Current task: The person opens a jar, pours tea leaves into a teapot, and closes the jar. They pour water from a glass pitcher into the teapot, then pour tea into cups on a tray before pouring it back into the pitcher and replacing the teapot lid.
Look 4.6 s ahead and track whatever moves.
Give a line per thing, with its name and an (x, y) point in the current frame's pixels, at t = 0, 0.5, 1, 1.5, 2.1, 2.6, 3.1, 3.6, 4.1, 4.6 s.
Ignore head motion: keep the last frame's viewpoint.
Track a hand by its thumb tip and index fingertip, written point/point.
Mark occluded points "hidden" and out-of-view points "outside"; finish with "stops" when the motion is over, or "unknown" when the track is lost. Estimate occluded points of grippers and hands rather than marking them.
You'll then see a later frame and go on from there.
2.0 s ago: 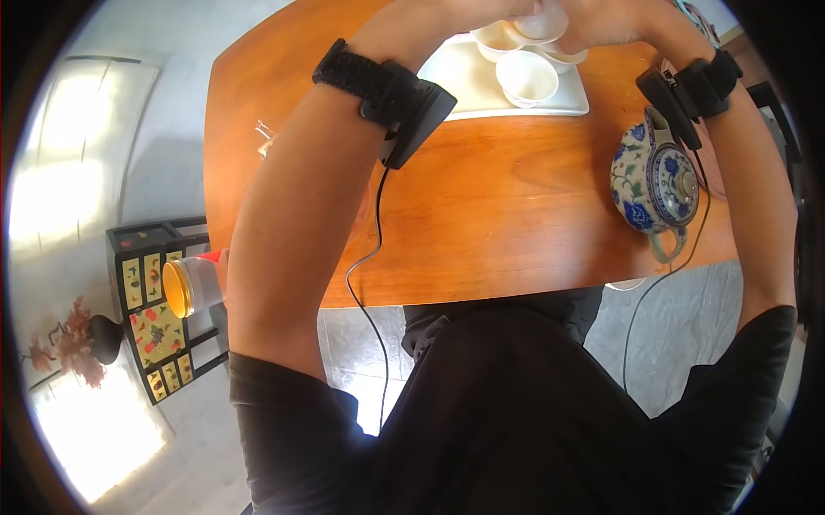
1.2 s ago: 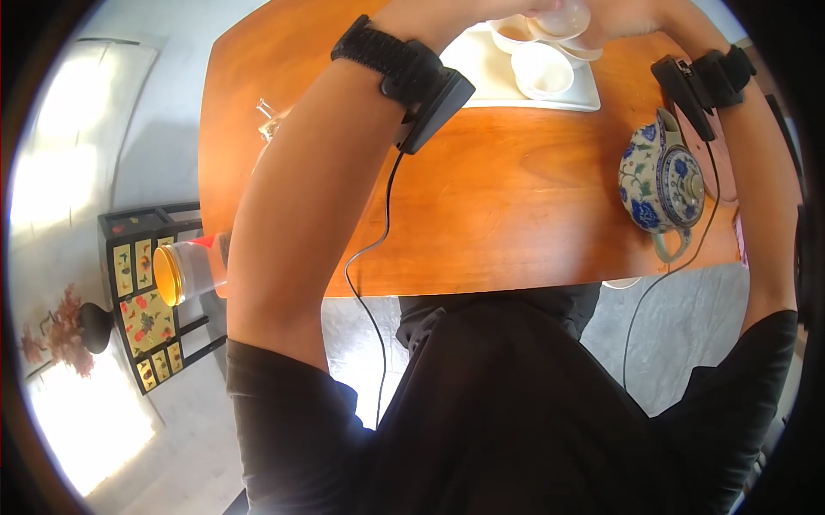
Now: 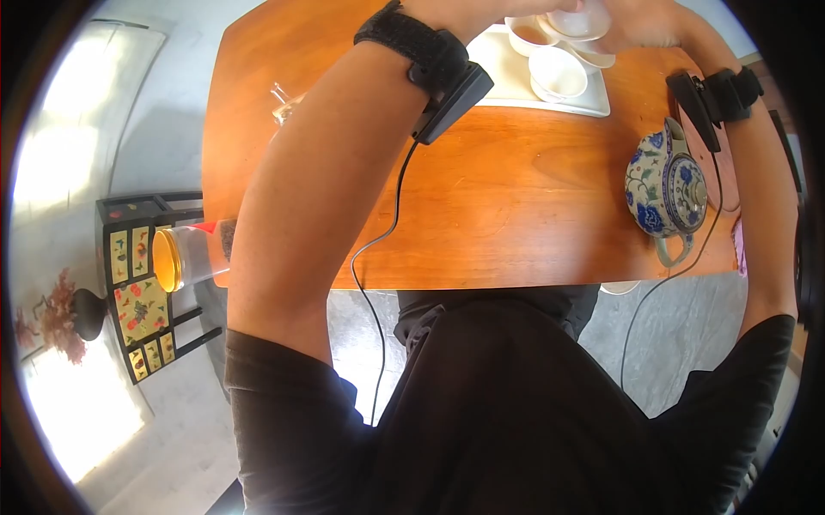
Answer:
white lidded gaiwan teapot: (579, 21) (610, 25) (608, 45) (600, 54) (598, 52) (601, 54) (600, 42) (600, 26) (610, 19) (619, 28)
left hand: outside (614, 5)/(595, 6) (604, 18)/(581, 16) (595, 34)/(571, 30) (590, 31)/(568, 30) (594, 40)/(566, 29) (593, 38)/(571, 14) (595, 17)/outside (602, 13)/outside (619, 20)/(614, 2)
right hand: (595, 48)/outside (617, 58)/outside (623, 57)/(599, 25) (609, 55)/(594, 31) (600, 51)/(577, 17) (602, 56)/(581, 21) (612, 59)/(579, 7) (613, 57)/outside (622, 61)/outside (640, 63)/(624, 10)

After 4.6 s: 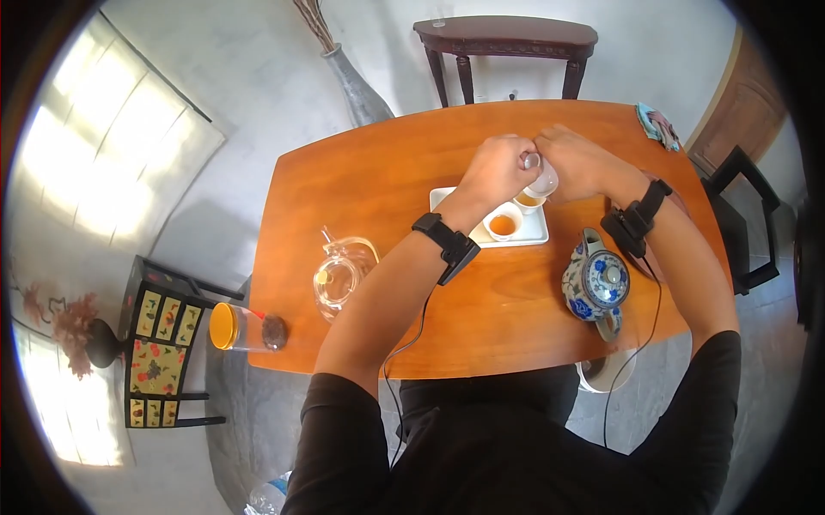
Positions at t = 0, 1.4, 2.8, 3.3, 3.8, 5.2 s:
white lidded gaiwan teapot: (539, 175) (516, 173) (443, 212) (450, 222) (454, 228) (456, 218)
small white teacup: (530, 200) (530, 200) (530, 200) (530, 200) (530, 200) (540, 175)
left hand: (537, 169)/(534, 155) (524, 180)/(520, 170) (445, 210)/(442, 198) (447, 216)/(444, 202) (451, 219)/(449, 207) (337, 285)/(331, 267)
right hand: (556, 196)/(543, 158) (555, 190)/(527, 152) (449, 235)/(440, 161) (450, 235)/(447, 178) (453, 240)/(454, 181) (543, 191)/(538, 165)

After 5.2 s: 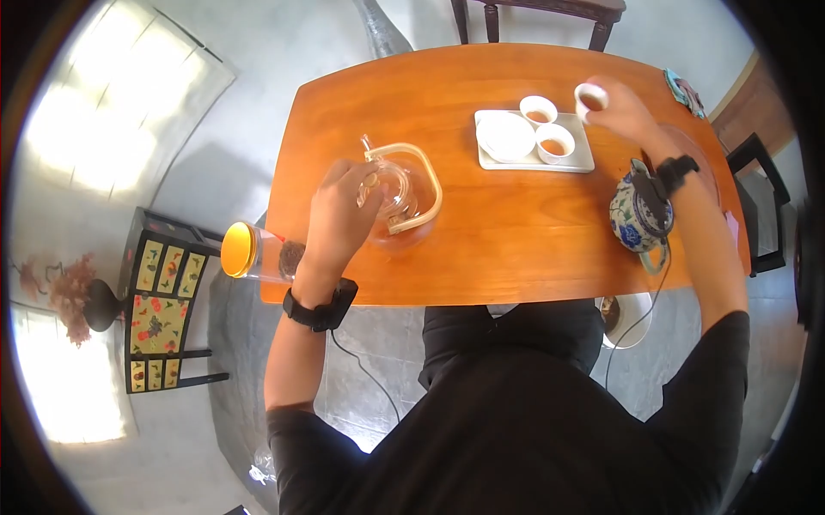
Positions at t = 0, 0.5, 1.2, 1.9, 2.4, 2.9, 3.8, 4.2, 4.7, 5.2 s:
small white teacup: (592, 102) (438, 152) (473, 118) (505, 89) (575, 121) stops
small white teacup: (554, 143) (554, 143) (554, 143) (554, 143) (554, 143) (554, 143) (553, 145) (567, 149) (475, 166) (381, 174)
glass pitcher lid: (378, 187) (328, 210) (360, 242) (349, 234) (372, 181) (376, 182) (331, 290) (345, 282) (344, 269) (359, 269)
left hand: (384, 189)/(377, 169) (309, 217)/(319, 206) (332, 251)/(339, 240) (320, 241)/(327, 229) (356, 181)/(349, 174) (367, 179)/(363, 166) (312, 294)/(314, 282) (328, 283)/(330, 270) (320, 269)/(320, 260) (333, 271)/(332, 260)
right hand: (592, 119)/(587, 95) (449, 165)/(433, 125) (386, 172)/(352, 166) (508, 104)/(505, 73) (586, 138)/(576, 109) (579, 153)/(576, 101) (538, 152)/(583, 136) (550, 153)/(592, 141) (461, 183)/(491, 132) (395, 181)/(377, 154)

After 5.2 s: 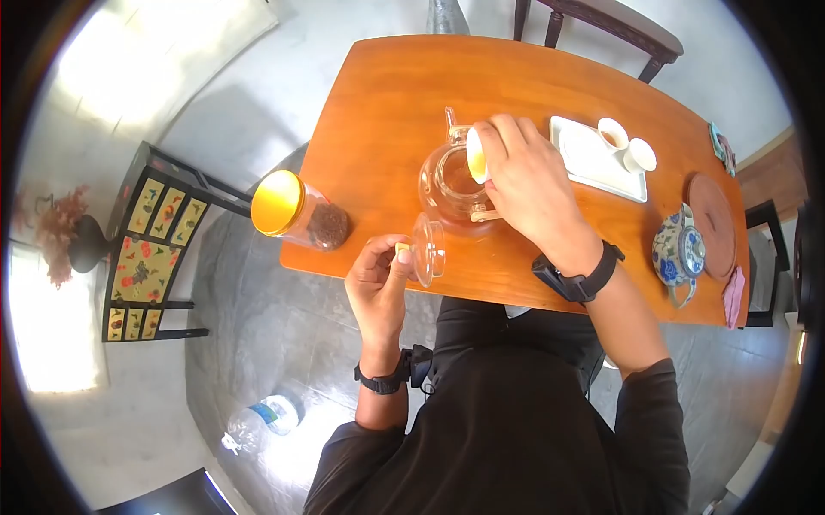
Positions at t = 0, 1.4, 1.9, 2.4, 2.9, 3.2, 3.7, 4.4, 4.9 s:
small white teacup: (481, 153) (626, 170) stops
small white teacup: (612, 134) (612, 134) (612, 134) (612, 134) (612, 134) (612, 134) (609, 133) (616, 96) (497, 140)
glass pitcher lid: (425, 250) (445, 256) (450, 254) (433, 250) (439, 252) (445, 249) (436, 252) (425, 246) (414, 227)
left hand: (408, 249)/(405, 236) (426, 255)/(426, 242) (433, 252)/(432, 240) (416, 249)/(415, 237) (423, 248)/(419, 237) (427, 247)/(425, 235) (418, 250)/(414, 239) (404, 245)/(402, 234) (383, 230)/(393, 218)
right hand: (497, 165)/(488, 131) (618, 179)/(644, 161) (635, 161)/(655, 137) (623, 183)/(627, 144) (625, 180)/(631, 143) (624, 181)/(631, 143) (622, 134)/(613, 103) (619, 107)/(614, 84) (505, 158)/(485, 118)

